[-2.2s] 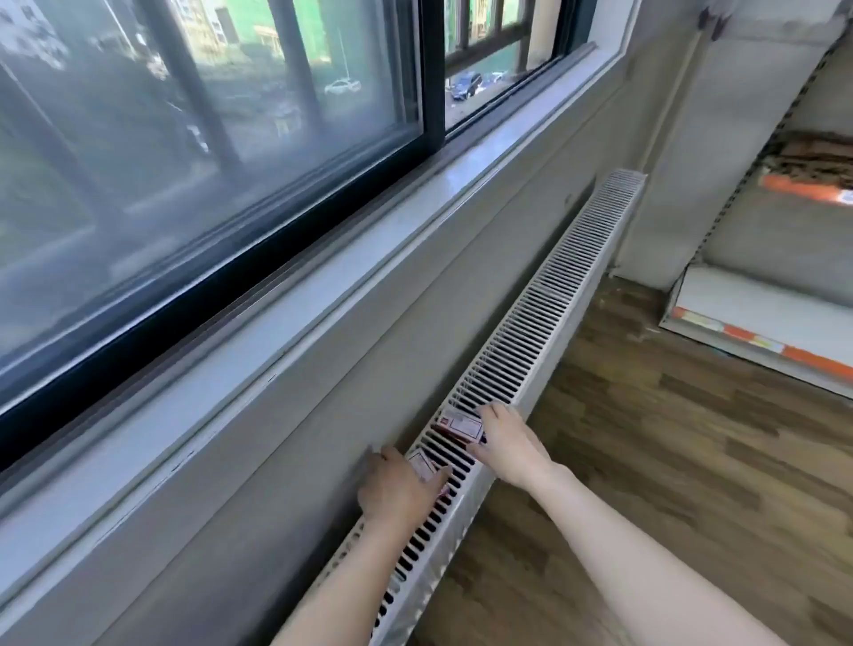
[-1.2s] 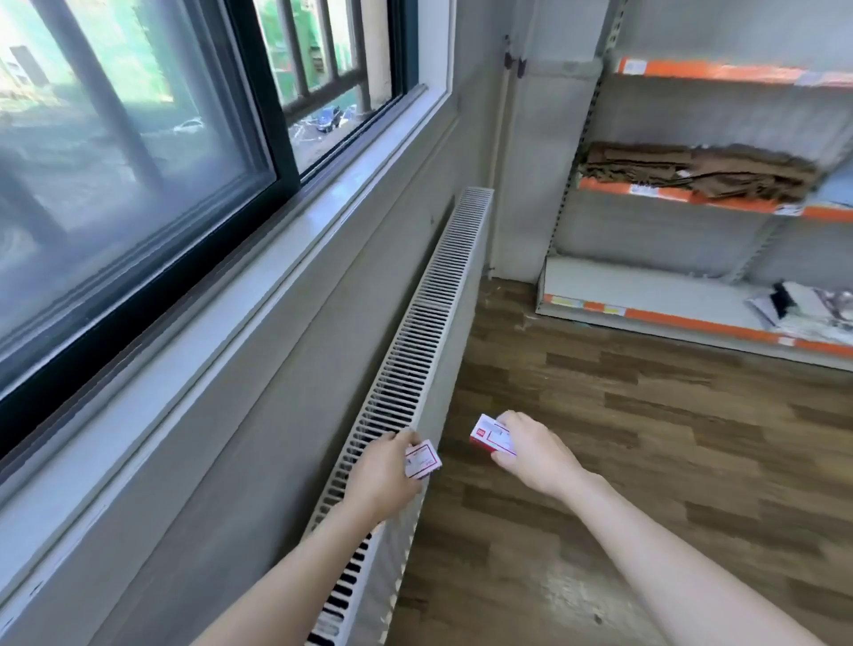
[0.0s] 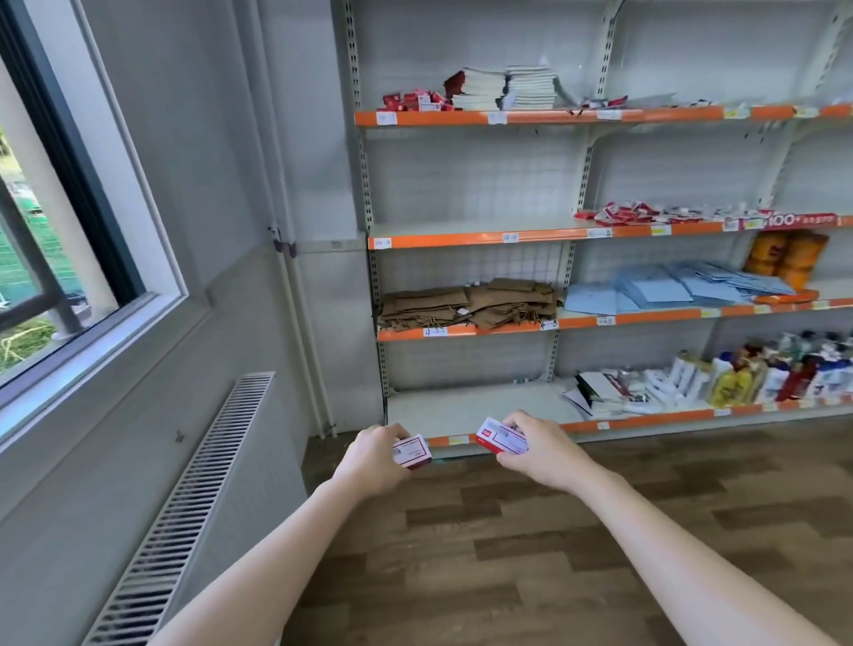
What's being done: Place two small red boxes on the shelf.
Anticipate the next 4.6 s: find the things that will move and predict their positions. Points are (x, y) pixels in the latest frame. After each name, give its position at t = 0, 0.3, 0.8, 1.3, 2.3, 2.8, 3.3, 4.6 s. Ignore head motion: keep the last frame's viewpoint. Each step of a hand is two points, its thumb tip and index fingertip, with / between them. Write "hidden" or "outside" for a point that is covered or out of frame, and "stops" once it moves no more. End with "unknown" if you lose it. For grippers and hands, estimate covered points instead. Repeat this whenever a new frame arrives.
small red and white staple box: (411, 452) (394, 387) (404, 334) (403, 290) (396, 253) (399, 229) stops
small red and white staple box: (501, 437) (460, 367) (449, 319) (449, 276) (429, 239) (427, 220) (418, 225) (417, 223)
left hand: (407, 468)/(409, 436) (387, 398)/(392, 382) (403, 343)/(403, 330) (403, 296)/(401, 287) (396, 254)/(396, 246) (399, 231)/(396, 224) stops
right hand: (497, 453)/(501, 434) (459, 384)/(463, 369) (448, 337)/(450, 327) (447, 289)/(447, 281) (428, 250)/(429, 244) (428, 231)/(427, 225) (417, 233)/(418, 229) (419, 229)/(418, 224)

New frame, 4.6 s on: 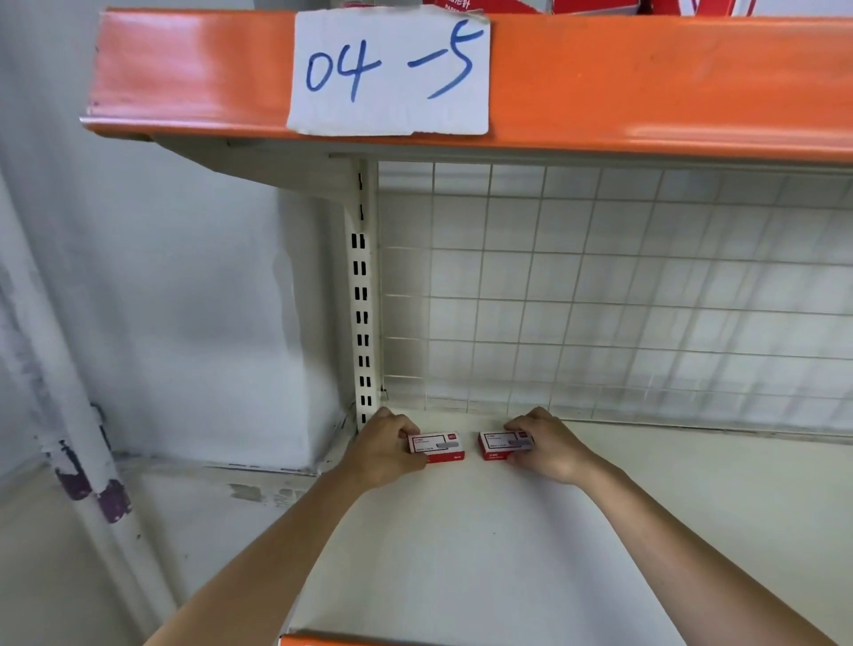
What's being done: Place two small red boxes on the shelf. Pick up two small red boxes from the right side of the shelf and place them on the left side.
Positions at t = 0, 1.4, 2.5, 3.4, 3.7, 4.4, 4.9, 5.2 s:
small red and white staple box: (504, 444) (489, 434) stops
left hand: (426, 455)/(420, 426) (490, 441)/(487, 426) outside outside outside outside outside outside/(805, 612)
right hand: (507, 451)/(502, 422) (563, 458)/(550, 435) outside outside outside outside outside outside

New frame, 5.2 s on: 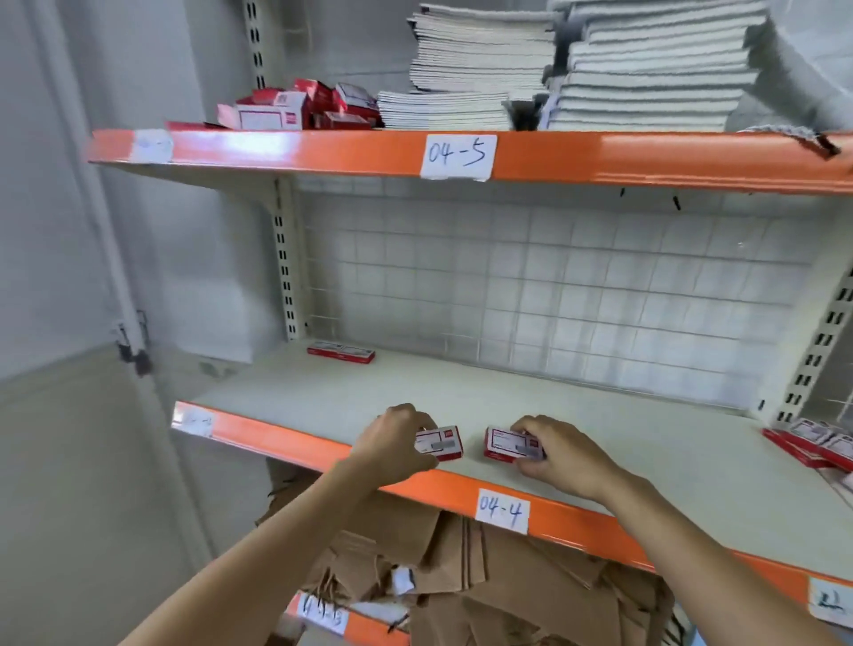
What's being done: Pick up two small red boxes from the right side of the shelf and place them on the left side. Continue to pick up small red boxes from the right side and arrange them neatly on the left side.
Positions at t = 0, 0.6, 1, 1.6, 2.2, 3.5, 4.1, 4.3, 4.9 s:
small red and white staple box: (439, 444) (366, 401) (329, 377) (310, 360) (318, 352) stops
small red and white staple box: (512, 445) (409, 394) (382, 374) (346, 363) (349, 359) stops
left hand: (435, 453)/(436, 427) (364, 413)/(369, 393) (329, 387)/(330, 371) (315, 369)/(318, 352) (323, 358)/(321, 345) (525, 428)/(524, 422) (805, 516)/(797, 505) outside/(849, 500) outside
right hand: (509, 457)/(506, 426) (408, 404)/(405, 383) (377, 383)/(381, 366) (347, 368)/(355, 354) (349, 364)/(366, 349) (577, 458)/(574, 439) outside outside outside

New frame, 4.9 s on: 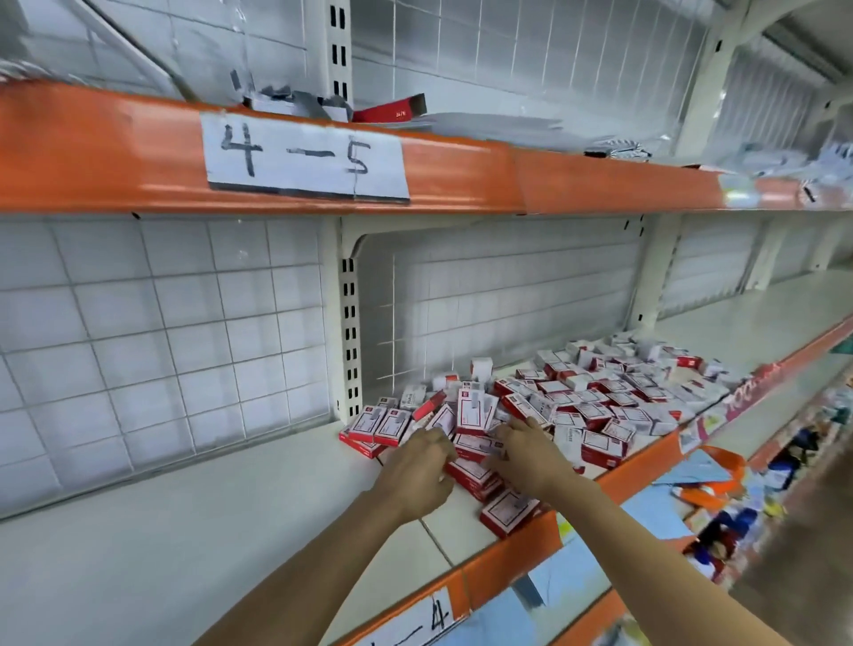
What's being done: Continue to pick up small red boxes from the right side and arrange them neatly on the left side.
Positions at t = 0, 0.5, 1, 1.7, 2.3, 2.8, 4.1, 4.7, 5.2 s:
small red and white staple box: hidden (477, 472) (470, 469) (410, 492) outside outside outside outside outside
small red and white staple box: (477, 446) (514, 445) (511, 459) (473, 500) outside outside outside outside outside
left hand: (452, 464)/(460, 441) (481, 483)/(477, 444) (490, 483)/(437, 444) (410, 511)/(389, 479) outside outside outside outside outside
right hand: (484, 452)/(491, 425) (522, 454)/(518, 429) (513, 466)/(508, 444) (476, 514)/(468, 479) outside/(184, 602) outside outside outside outside

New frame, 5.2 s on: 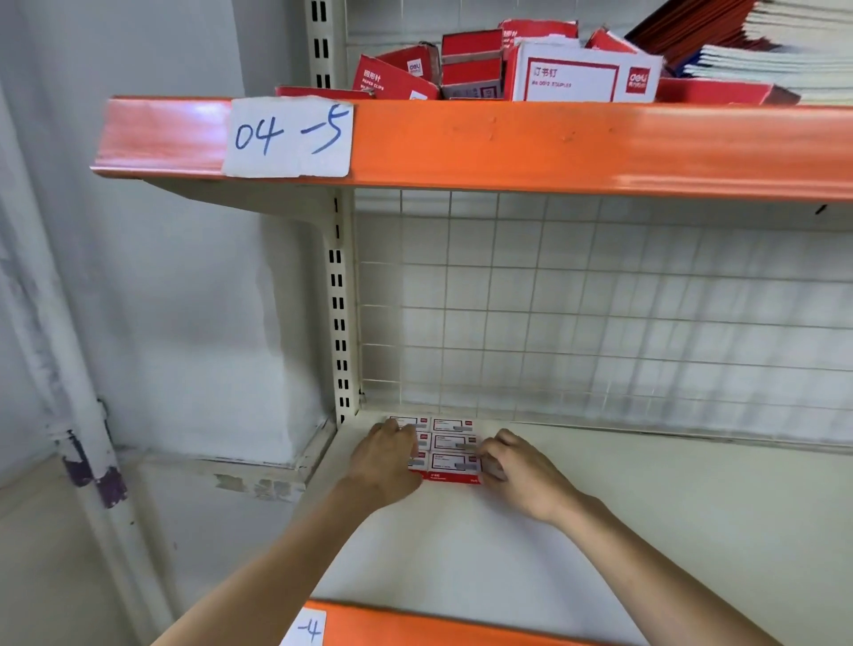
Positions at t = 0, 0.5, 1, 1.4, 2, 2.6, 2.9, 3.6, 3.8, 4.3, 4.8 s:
small red and white staple box: outside outside outside outside outside outside outside outside outside (716, 645) (532, 577)
small red and white staple box: outside outside outside outside outside outside outside outside outside outside (691, 595)
left hand: (424, 464)/(419, 442) (613, 505)/(597, 491) outside outside outside outside outside outside outside outside/(718, 620) (555, 613)/(525, 561)
right hand: (480, 468)/(471, 446) (660, 521)/(636, 492) outside outside outside outside outside outside outside outside/(824, 609) (640, 583)/(617, 539)

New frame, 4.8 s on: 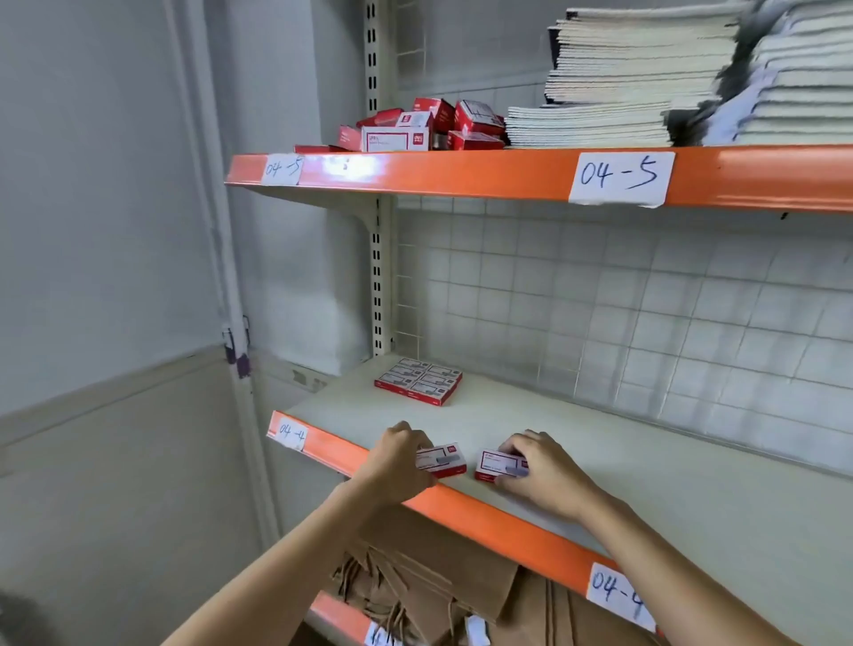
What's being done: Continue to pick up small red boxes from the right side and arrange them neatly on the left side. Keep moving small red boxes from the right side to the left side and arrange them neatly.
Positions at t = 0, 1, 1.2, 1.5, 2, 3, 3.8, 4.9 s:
small red and white staple box: (440, 461) (385, 408) (389, 404) (397, 402) (390, 397) (390, 397) hidden hidden
small red and white staple box: (501, 466) (408, 397) (399, 389) (391, 384) (400, 391) (423, 408) hidden hidden
left hand: (431, 469)/(428, 441) (376, 406)/(382, 385) (377, 401)/(385, 382) (380, 397)/(388, 383) (428, 404)/(434, 401) outside/(845, 625) outside outside
right hand: (491, 468)/(494, 444) (411, 406)/(418, 390) (407, 400)/(415, 386) (408, 399)/(414, 386) (465, 421)/(466, 407) outside outside outside

